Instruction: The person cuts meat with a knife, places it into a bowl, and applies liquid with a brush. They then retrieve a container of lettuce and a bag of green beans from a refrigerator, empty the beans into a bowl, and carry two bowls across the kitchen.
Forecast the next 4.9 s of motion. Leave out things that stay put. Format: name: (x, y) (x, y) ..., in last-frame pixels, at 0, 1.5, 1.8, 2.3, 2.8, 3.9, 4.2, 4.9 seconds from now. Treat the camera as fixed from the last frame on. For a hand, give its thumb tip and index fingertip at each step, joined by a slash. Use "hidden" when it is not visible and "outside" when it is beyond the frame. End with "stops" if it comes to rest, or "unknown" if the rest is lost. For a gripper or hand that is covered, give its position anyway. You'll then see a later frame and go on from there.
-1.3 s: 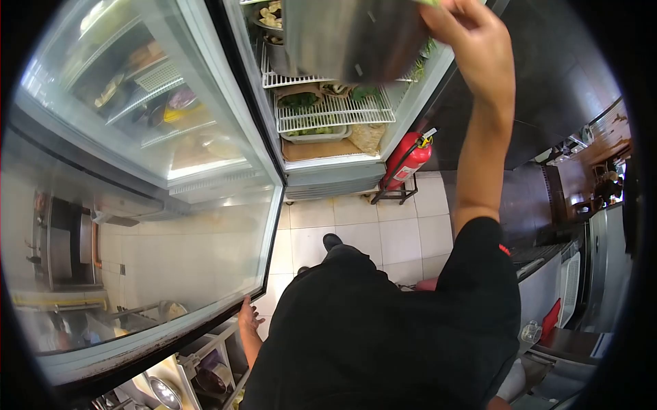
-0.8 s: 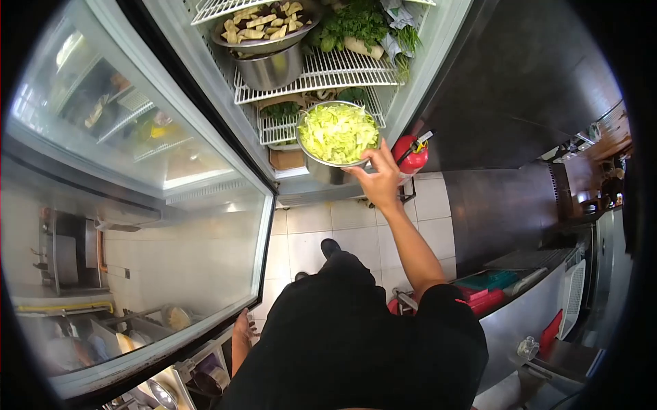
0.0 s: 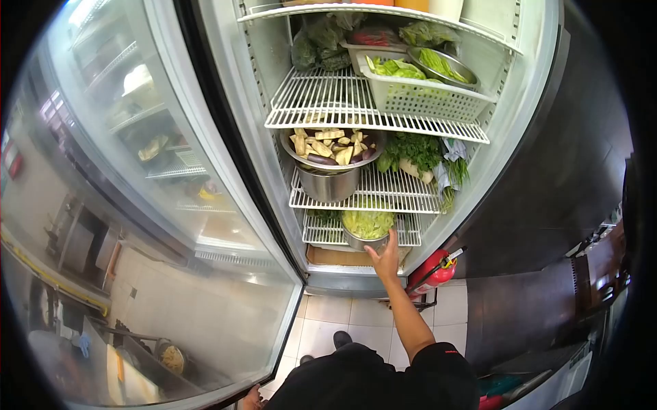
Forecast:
glass refrigerator door: (159, 236) (151, 183) (145, 193) (142, 247) hidden (138, 391) stops
clear plastic bag: (323, 43) (307, 48) (304, 50) hidden hidden outside outside outside
steel bowl: hidden hidden hidden hidden outside outside (111, 386) (119, 392)
left hand: (256, 381)/(251, 386) (237, 373)/(238, 375) (236, 374)/(232, 375) (233, 369)/(221, 365) unknown
right hand: (370, 246)/(392, 231) (322, 33)/(326, 26) (312, 22)/(316, 8) (286, 35)/(299, 32) unknown

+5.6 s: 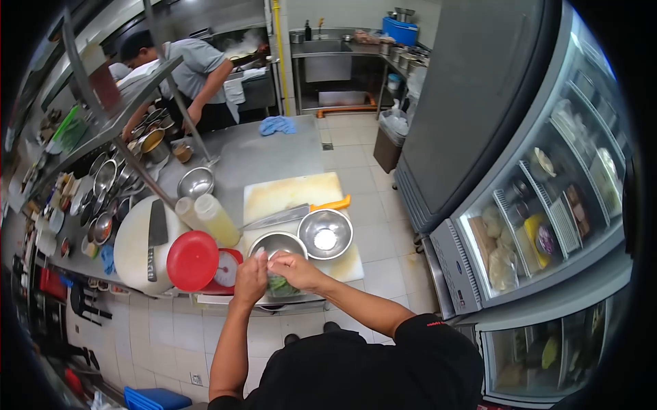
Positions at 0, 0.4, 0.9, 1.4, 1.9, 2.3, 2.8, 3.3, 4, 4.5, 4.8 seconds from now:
clear plastic bag: (278, 281) (286, 285) (274, 289) (269, 284) (259, 255) (265, 265) (264, 266) (270, 273) (275, 270) (275, 265) (269, 262)
bunch of green beans: (279, 284) (287, 287) (279, 292) (271, 285) (260, 257) (266, 266) (265, 269) (271, 274) (276, 272) (276, 268) (270, 263)
left hand: (265, 255)/(265, 261) (271, 261)/(272, 265) (269, 276)/(275, 272) (243, 267)/(256, 272) (232, 240)/(247, 237) (244, 250)/(257, 248) (241, 251)/(250, 250) (252, 260)/(259, 262) (263, 262)/(260, 262) (266, 273)/(252, 267) (261, 277)/(261, 277)
right hand: (270, 266)/(269, 272) (279, 265)/(273, 270) (270, 253)/(267, 262) (280, 234)/(272, 247) (266, 212)/(267, 225) (265, 227)/(261, 232) (265, 232)/(261, 240) (274, 239)/(277, 248) (277, 248)/(287, 248) (288, 245)/(289, 247) (283, 250)/(286, 248)

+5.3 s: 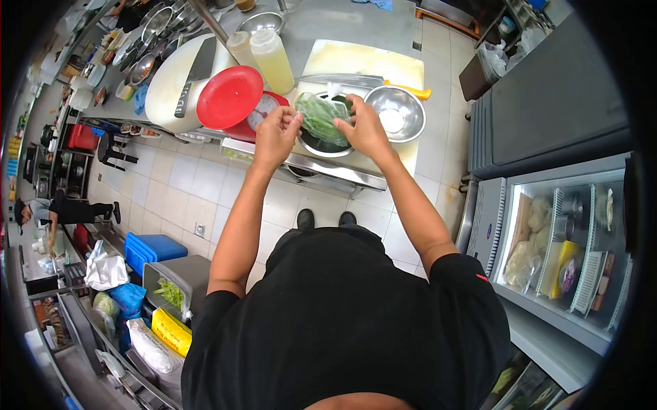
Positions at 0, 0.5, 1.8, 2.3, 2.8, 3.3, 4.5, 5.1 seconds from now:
clear plastic bag: (322, 116) (314, 117) (326, 88) (328, 90) (324, 85) (312, 56) (116, 181) (91, 119)
steel bowl: (394, 114) (394, 114) (394, 114) (394, 114) (394, 114) (394, 114) (151, 124) (119, 118)
left hand: (300, 115)/(298, 117) (299, 105)/(298, 105) (310, 86)/(308, 102) (317, 87)/(321, 87) (317, 79)/(323, 77) (296, 50)/(304, 48) (113, 186)/(109, 183) (89, 125)/(88, 125)
right hand: (341, 117)/(348, 108) (330, 118)/(328, 114) (330, 134)/(331, 119) (326, 130)/(329, 110) (321, 132)/(328, 111) (371, 120)/(380, 111) (158, 115)/(160, 111) (121, 116)/(123, 113)

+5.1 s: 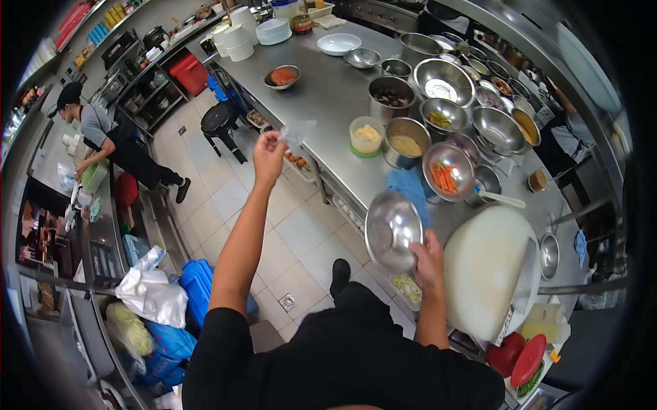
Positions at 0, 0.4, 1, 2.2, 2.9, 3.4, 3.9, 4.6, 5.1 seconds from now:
clear plastic bag: (297, 134) (295, 114) (295, 83) (347, 301) (328, 284) (293, 245) (250, 213) (283, 304) hidden
bunch of green beans: (530, 382) (530, 382) (530, 382) (530, 382) (528, 404) (414, 270) (307, 104) (306, 83) (306, 83)
steel bowl: (394, 232) (343, 101) (372, 64) (385, 313) (367, 293) (325, 253) (283, 212) (321, 310) (323, 377)
steel bowl: (530, 383) (530, 383) (530, 383) (530, 383) (528, 404) (416, 266) (308, 105) (307, 85) (307, 85)
steel bowl: (361, 58) (361, 58) (361, 58) (372, 301) (360, 292) (328, 262) (287, 221) (340, 295) (326, 365)
left hand: (285, 142)/(281, 137) (280, 102)/(283, 100) (288, 73)/(289, 74) (374, 299)/(376, 301) (354, 284)/(346, 284) (311, 245)/(305, 246) (266, 207)/(265, 212) (299, 301)/(297, 308) (319, 363)/(316, 364)
right hand: (412, 245)/(413, 238) (349, 115)/(352, 114) (373, 71)/(373, 74) (505, 398)/(505, 392) outside (437, 306)/(427, 305) (312, 113)/(310, 119) (268, 299)/(278, 311) (231, 379)/(222, 378)

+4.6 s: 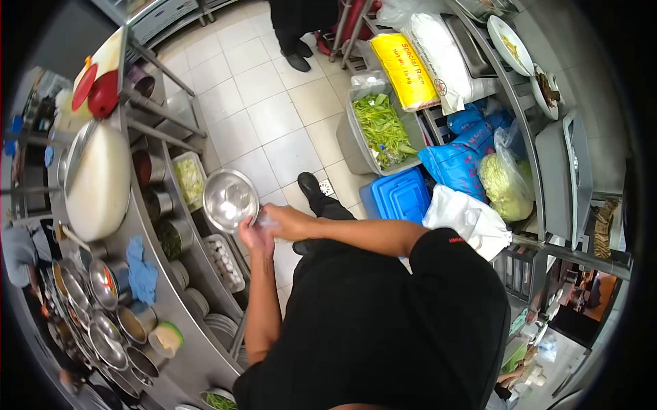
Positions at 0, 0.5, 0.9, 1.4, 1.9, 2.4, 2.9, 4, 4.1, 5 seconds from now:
steel bowl: (230, 201) (249, 115) (159, 111) (95, 164) (106, 162) (108, 121) (101, 46) (84, 65) (86, 68) (50, 130)
steel bowl: (230, 203) (259, 125) (186, 123) (125, 174) (129, 168) (128, 126) (125, 60) (96, 76) (96, 77) (56, 133)
steel bowl: (63, 170) (63, 170) (63, 170) (63, 170) (68, 174) (57, 173) hidden (92, 38) (86, 44) (41, 119)
left hand: (249, 217)/(255, 208) (246, 135)/(251, 135) (149, 135)/(159, 132) (94, 183)/(99, 173) (110, 170)/(110, 164) (106, 131)/(110, 131) (91, 56)/(94, 62) (88, 63)/(91, 63) (90, 65)/(92, 64) (49, 130)/(51, 136)
right hand: (271, 232)/(268, 212) (391, 117)/(403, 119) (167, 47)/(169, 46) (50, 145)/(49, 146) (71, 161)/(70, 160) (55, 166)/(56, 162) (53, 51)/(55, 54) (98, 31)/(99, 33) (91, 37)/(92, 39) (45, 111)/(46, 111)

